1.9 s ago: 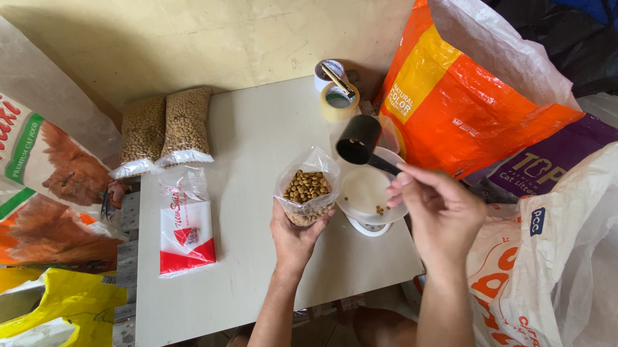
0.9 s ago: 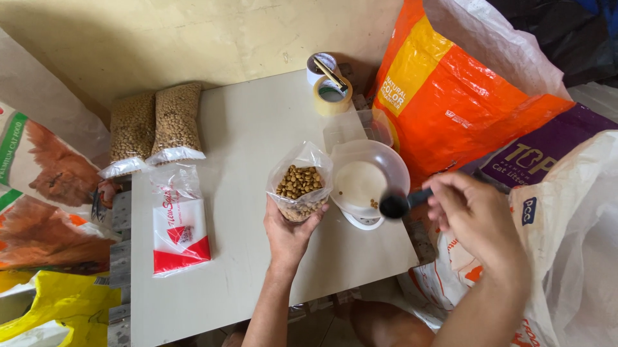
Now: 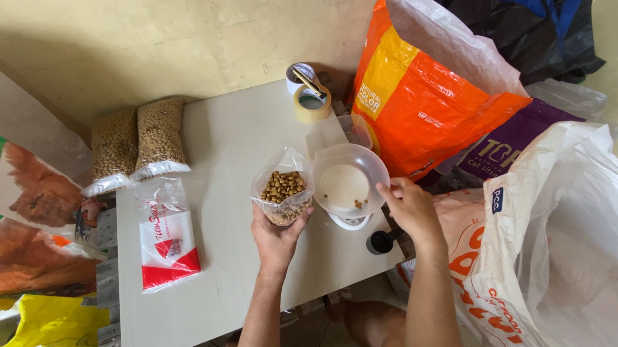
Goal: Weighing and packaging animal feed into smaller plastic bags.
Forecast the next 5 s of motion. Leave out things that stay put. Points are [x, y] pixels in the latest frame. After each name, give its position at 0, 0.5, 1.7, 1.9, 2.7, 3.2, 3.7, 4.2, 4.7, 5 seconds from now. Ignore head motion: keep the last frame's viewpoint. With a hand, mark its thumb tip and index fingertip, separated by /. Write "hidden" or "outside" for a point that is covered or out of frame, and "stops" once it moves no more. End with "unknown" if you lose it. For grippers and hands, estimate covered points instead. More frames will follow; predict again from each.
translucent plastic bowl: [350, 180] [357, 175] [371, 151] [320, 143] [218, 173] [354, 179] [349, 181] [350, 212] stops
clear plastic bag partly filled with kibble: [284, 191] [283, 191] [281, 194] [280, 194] [281, 194] [280, 189] [280, 189] [279, 220] [280, 241] [278, 258]
left hand: [319, 208]/[275, 182] [316, 208]/[274, 186] [300, 216]/[264, 184] [300, 218]/[261, 185] [299, 217]/[259, 186] [315, 211]/[272, 181] [315, 209]/[278, 188] [298, 249]/[270, 206] [262, 236]/[251, 213] [262, 240]/[246, 232]
right hand: [376, 184]/[391, 183] [397, 181]/[394, 173] [436, 88]/[404, 93] [380, 60]/[370, 80] [254, 160]/[245, 95] [396, 172]/[389, 166] [379, 177]/[384, 167] [301, 182]/[296, 204] [298, 191]/[297, 200] [300, 196]/[298, 197]

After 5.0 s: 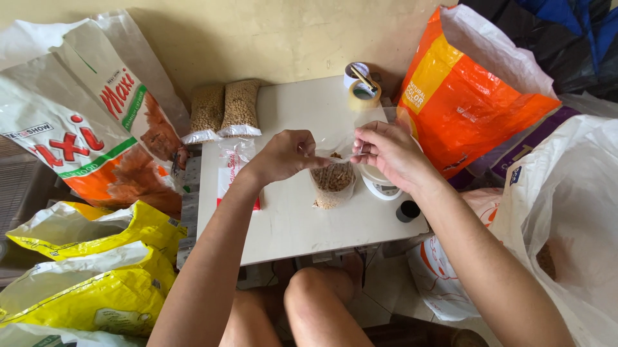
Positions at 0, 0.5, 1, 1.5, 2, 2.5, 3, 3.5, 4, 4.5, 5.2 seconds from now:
left hand: [323, 165]/[312, 160] [303, 155]/[306, 148] [302, 148]/[309, 140] [300, 147]/[307, 139] [301, 153]/[306, 143] [301, 160]/[302, 154] [303, 152]/[296, 151] [291, 129]/[288, 130] [295, 158]/[300, 149] [296, 158]/[307, 142] [290, 157]/[288, 146]
right hand: [355, 134]/[354, 134] [356, 143]/[352, 136] [363, 128]/[362, 133] [366, 138]/[365, 134] [357, 141]/[361, 137] [366, 126]/[369, 135] [367, 149]/[366, 147] [362, 155]/[367, 158] [352, 162]/[364, 169] [360, 162]/[369, 167] [349, 163]/[354, 168]

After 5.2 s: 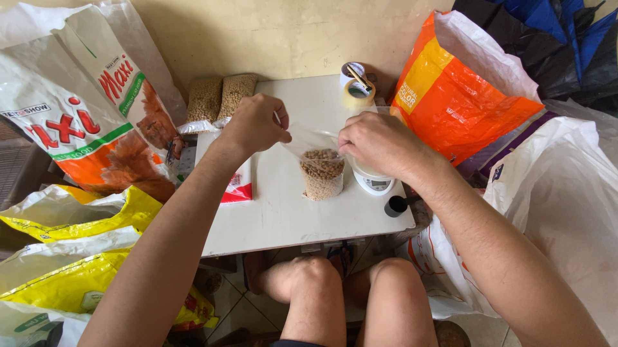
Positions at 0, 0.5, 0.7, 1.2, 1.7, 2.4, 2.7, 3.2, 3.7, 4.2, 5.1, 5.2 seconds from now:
clear plastic bag partly filled with kibble: [322, 169] [324, 168] [323, 168] [323, 167] [324, 167] [332, 168] [336, 167] [332, 172] [322, 175] stops
left hand: [286, 141]/[284, 131] [289, 145]/[287, 140] [288, 135]/[285, 135] [288, 127]/[286, 126] [277, 128]/[283, 129] [300, 146]/[297, 143] [296, 133]/[296, 129] [309, 143]/[304, 114] [307, 142]/[306, 138] [304, 132]/[307, 132] stops
right hand: [341, 146]/[346, 152] [354, 139]/[360, 145] [357, 140]/[360, 146] [354, 138]/[361, 148] [357, 137]/[360, 144] [366, 141]/[369, 147] [357, 145]/[359, 149] [364, 139]/[366, 145] [338, 152]/[339, 131] [358, 134]/[348, 132] [350, 150]/[345, 150] [351, 149]/[346, 149]

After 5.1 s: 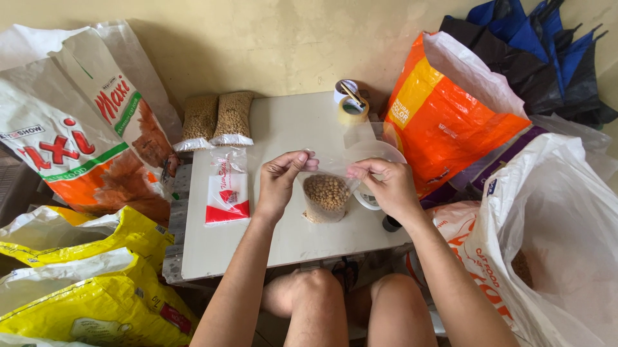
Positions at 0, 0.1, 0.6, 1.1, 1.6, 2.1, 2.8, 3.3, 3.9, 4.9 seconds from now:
left hand: [305, 154]/[311, 153] [305, 154]/[312, 153] [315, 167]/[317, 165] [311, 163]/[316, 162] [316, 161]/[324, 162] [324, 165]/[328, 166] [304, 154]/[313, 157] [327, 177]/[326, 173] [305, 158]/[318, 165] unknown
right hand: [352, 170]/[347, 170] [352, 168]/[348, 168] [347, 169]/[346, 158] [348, 165]/[343, 160] [334, 182]/[334, 163] [333, 183]/[333, 168] [355, 164]/[347, 171] [345, 176]/[341, 171] [351, 166]/[344, 174] [352, 164]/[345, 177]

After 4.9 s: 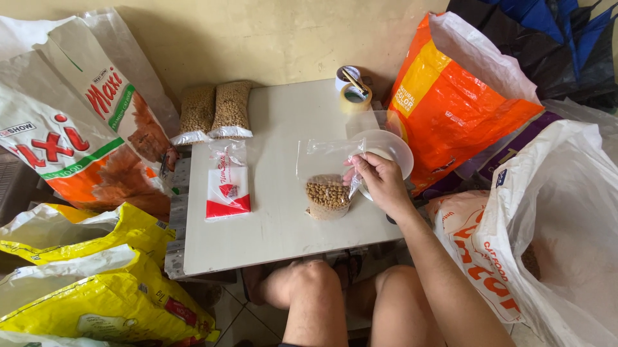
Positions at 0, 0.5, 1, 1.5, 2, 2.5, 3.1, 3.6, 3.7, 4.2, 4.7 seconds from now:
right hand: [352, 157]/[345, 170] [350, 155]/[344, 169] [352, 158]/[346, 155] [355, 160]/[366, 149] [356, 161]/[351, 150] [356, 159]/[348, 154] [363, 161]/[349, 157] [361, 168]/[347, 162] [363, 168]/[350, 165] [361, 169]/[353, 167] [359, 176]/[354, 171]

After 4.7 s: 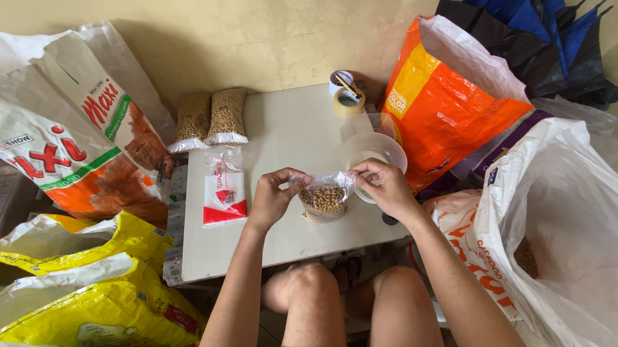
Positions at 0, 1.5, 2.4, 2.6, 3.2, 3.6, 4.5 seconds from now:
strip of clear tape: hidden hidden hidden [342, 243] [317, 177] [317, 173] hidden
left hand: [310, 181]/[310, 179] [329, 192]/[330, 185] [330, 193]/[331, 185] [329, 195]/[330, 186] [308, 184]/[318, 184] [307, 185]/[318, 181] [306, 189]/[312, 177]
right hand: [353, 177]/[348, 172] [349, 176]/[357, 164] [355, 248]/[357, 248] [347, 241]/[346, 239] [319, 181]/[324, 179] [314, 177]/[324, 174] [325, 186]/[334, 144]

